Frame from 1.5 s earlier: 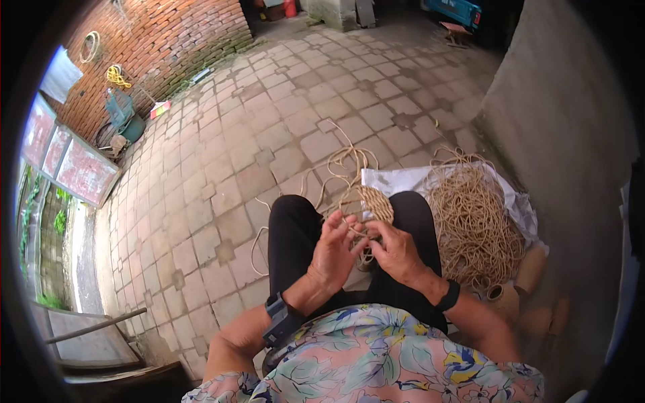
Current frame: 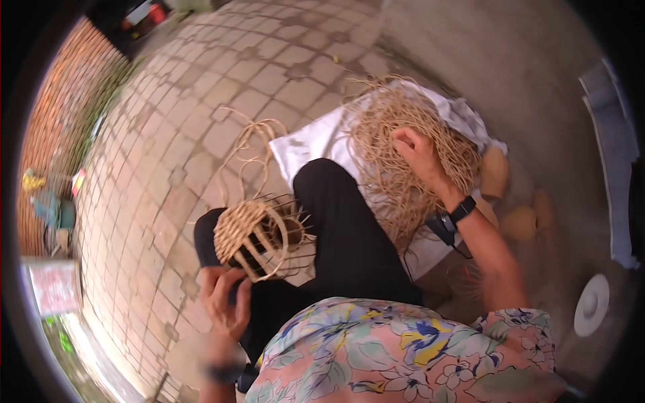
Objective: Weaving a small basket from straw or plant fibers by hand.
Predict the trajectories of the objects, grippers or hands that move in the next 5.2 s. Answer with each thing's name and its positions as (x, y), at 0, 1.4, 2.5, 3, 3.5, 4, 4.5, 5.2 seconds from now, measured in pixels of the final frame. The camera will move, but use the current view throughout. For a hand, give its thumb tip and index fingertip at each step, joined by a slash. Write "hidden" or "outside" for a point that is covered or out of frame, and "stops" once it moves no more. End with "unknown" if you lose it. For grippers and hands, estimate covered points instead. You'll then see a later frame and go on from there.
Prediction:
long twisted straw strand: hidden outside (350, 235) (304, 279) (298, 212) (319, 229) (308, 269) (278, 236)
left hand: (244, 282)/(241, 275) (233, 277)/(227, 270) (98, 310)/(100, 313) (110, 255)/(110, 240) (197, 273)/(200, 265) (237, 280)/(241, 279) (278, 296)/(275, 296) (274, 271)/(274, 264)
right hand: (398, 144)/(395, 141) (535, 111)/(499, 90) (537, 116)/(535, 114) (405, 97)/(397, 56) (382, 179)/(373, 172) (409, 153)/(407, 140) (344, 250)/(337, 242) (292, 228)/(285, 227)

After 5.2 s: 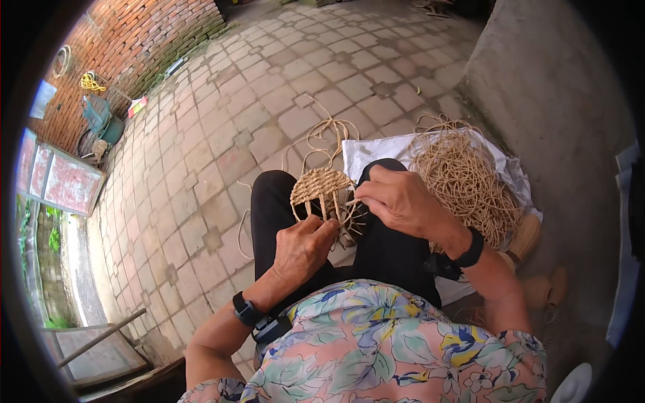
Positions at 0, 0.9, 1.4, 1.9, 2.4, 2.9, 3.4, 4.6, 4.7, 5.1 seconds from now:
partly woven straw basket: (324, 199) (333, 196) (326, 194) (327, 194) (327, 195) (331, 194) (330, 196) (331, 193) (331, 191) (338, 197)
long twisted straw strand: (352, 204) (347, 217) (333, 224) (343, 214) (358, 243) (326, 188) (321, 207) (342, 217) (342, 216) (334, 204)
left hand: (330, 236)/(334, 228) (329, 259)/(332, 255) (328, 246)/(339, 242) (339, 242)/(350, 236) (360, 289)/(370, 279) (312, 155)/(308, 150) (299, 177)/(297, 166) (337, 239)/(344, 231) (333, 225)/(337, 218) (336, 183)/(332, 175)
right hand: (370, 198)/(366, 194) (368, 206)/(361, 207) (347, 217)/(343, 213) (355, 200)/(350, 198) (345, 210)/(346, 203) (351, 228)/(345, 213) (354, 229)/(351, 218) (351, 212)/(346, 205) (354, 216)/(348, 207) (355, 239)/(344, 219)

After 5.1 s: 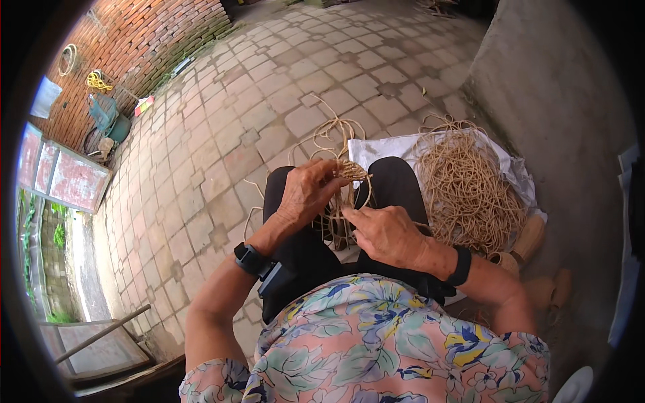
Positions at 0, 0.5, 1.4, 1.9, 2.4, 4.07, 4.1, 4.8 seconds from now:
long twisted straw strand: (341, 199) (339, 219) (342, 216) (338, 219) (340, 219) (345, 215) (346, 215) (340, 218)
left hand: (343, 179)/(339, 171) (333, 239)/(331, 228) (330, 199)/(325, 200) (330, 238)/(320, 234) (331, 247)/(328, 241) (334, 223)/(336, 215) (334, 223)/(336, 215) (325, 230)/(326, 224)
right hand: (360, 234)/(351, 214) (354, 227)/(344, 223) (359, 220)/(360, 212) (358, 216)/(361, 210) (357, 211)/(360, 208) (352, 227)/(343, 222) stops

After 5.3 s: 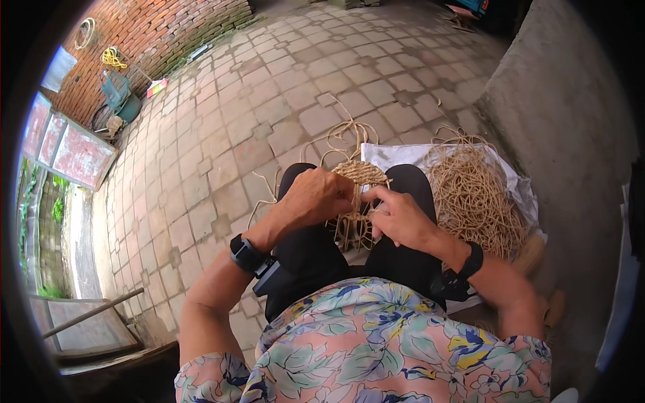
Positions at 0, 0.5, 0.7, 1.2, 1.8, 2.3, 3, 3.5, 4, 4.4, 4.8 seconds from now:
long twisted straw strand: (360, 204) (344, 203) (343, 218) (348, 220) (358, 207) (357, 204) (358, 218) (356, 208) (362, 211) (368, 220) (378, 220)
left hand: (343, 203)/(343, 198) (334, 195)/(333, 190) (332, 229)/(329, 222) (343, 231)/(339, 225) (349, 211)/(343, 203) (346, 216)/(342, 216) (350, 224)/(351, 224) (343, 210)/(346, 202) (350, 209)/(363, 186) (354, 217)/(358, 208) (354, 218)/(360, 212)
right hand: (373, 218)/(365, 208) (363, 229)/(355, 214) (359, 231)/(352, 224) (357, 224)/(352, 221) (369, 207)/(367, 206) (367, 198)/(367, 196) (368, 223)/(378, 228) (369, 220)/(371, 215) (370, 224)/(375, 222) (376, 226)/(384, 223) (389, 225)/(395, 217)

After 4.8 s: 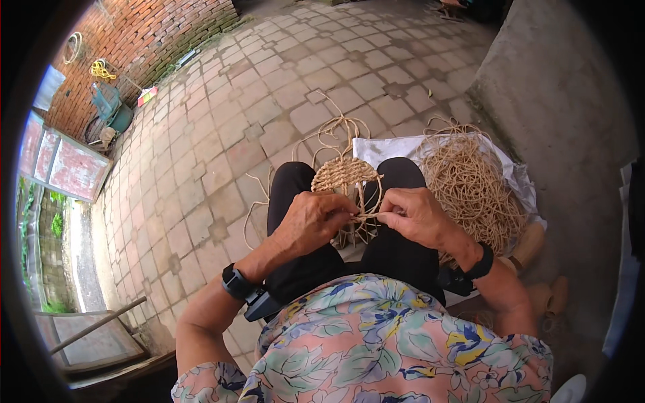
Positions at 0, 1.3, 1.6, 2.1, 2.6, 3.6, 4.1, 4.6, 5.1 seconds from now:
long twisted straw strand: (369, 216) (351, 212) (345, 211) (336, 223) (340, 227) (349, 216) (346, 214) (350, 220) (352, 218)
left hand: (345, 215)/(350, 208) (329, 224)/(337, 216) (321, 214)/(331, 211) (324, 243)/(325, 227) (343, 238)/(334, 237) (337, 219)/(327, 209) (337, 220)/(331, 216) (340, 226)/(344, 219) (340, 228)/(345, 220)
right hand: (381, 220)/(387, 212) (365, 212)/(359, 208) (352, 222)/(351, 218) (346, 229)/(342, 221) (347, 228)/(343, 227) (358, 201)/(356, 201) (358, 201)/(356, 201) (362, 221)/(361, 227) (358, 228)/(362, 225)

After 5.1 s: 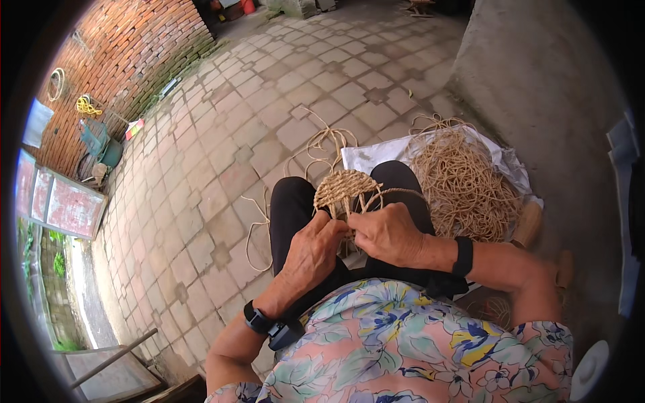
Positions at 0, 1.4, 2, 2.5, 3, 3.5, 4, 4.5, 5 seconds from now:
long twisted straw strand: (351, 226) (349, 220) (351, 215) (352, 212) (340, 226) (337, 229) (334, 222) (345, 234) (345, 240)
left hand: (340, 237)/(344, 229) (346, 232)/(345, 221) (346, 213)/(349, 219) (348, 211)/(353, 217) (332, 230)/(326, 229) (330, 233)/(320, 234) (326, 206)/(320, 203) (338, 256)/(337, 227) (338, 250)/(331, 247)
right hand: (358, 235)/(361, 231) (350, 209)/(349, 206) (361, 232)/(361, 228) (360, 229)/(366, 229) (358, 232)/(362, 230) (356, 240)/(349, 231) (352, 242)/(348, 229) (353, 237)/(351, 229) (354, 244)/(352, 235)

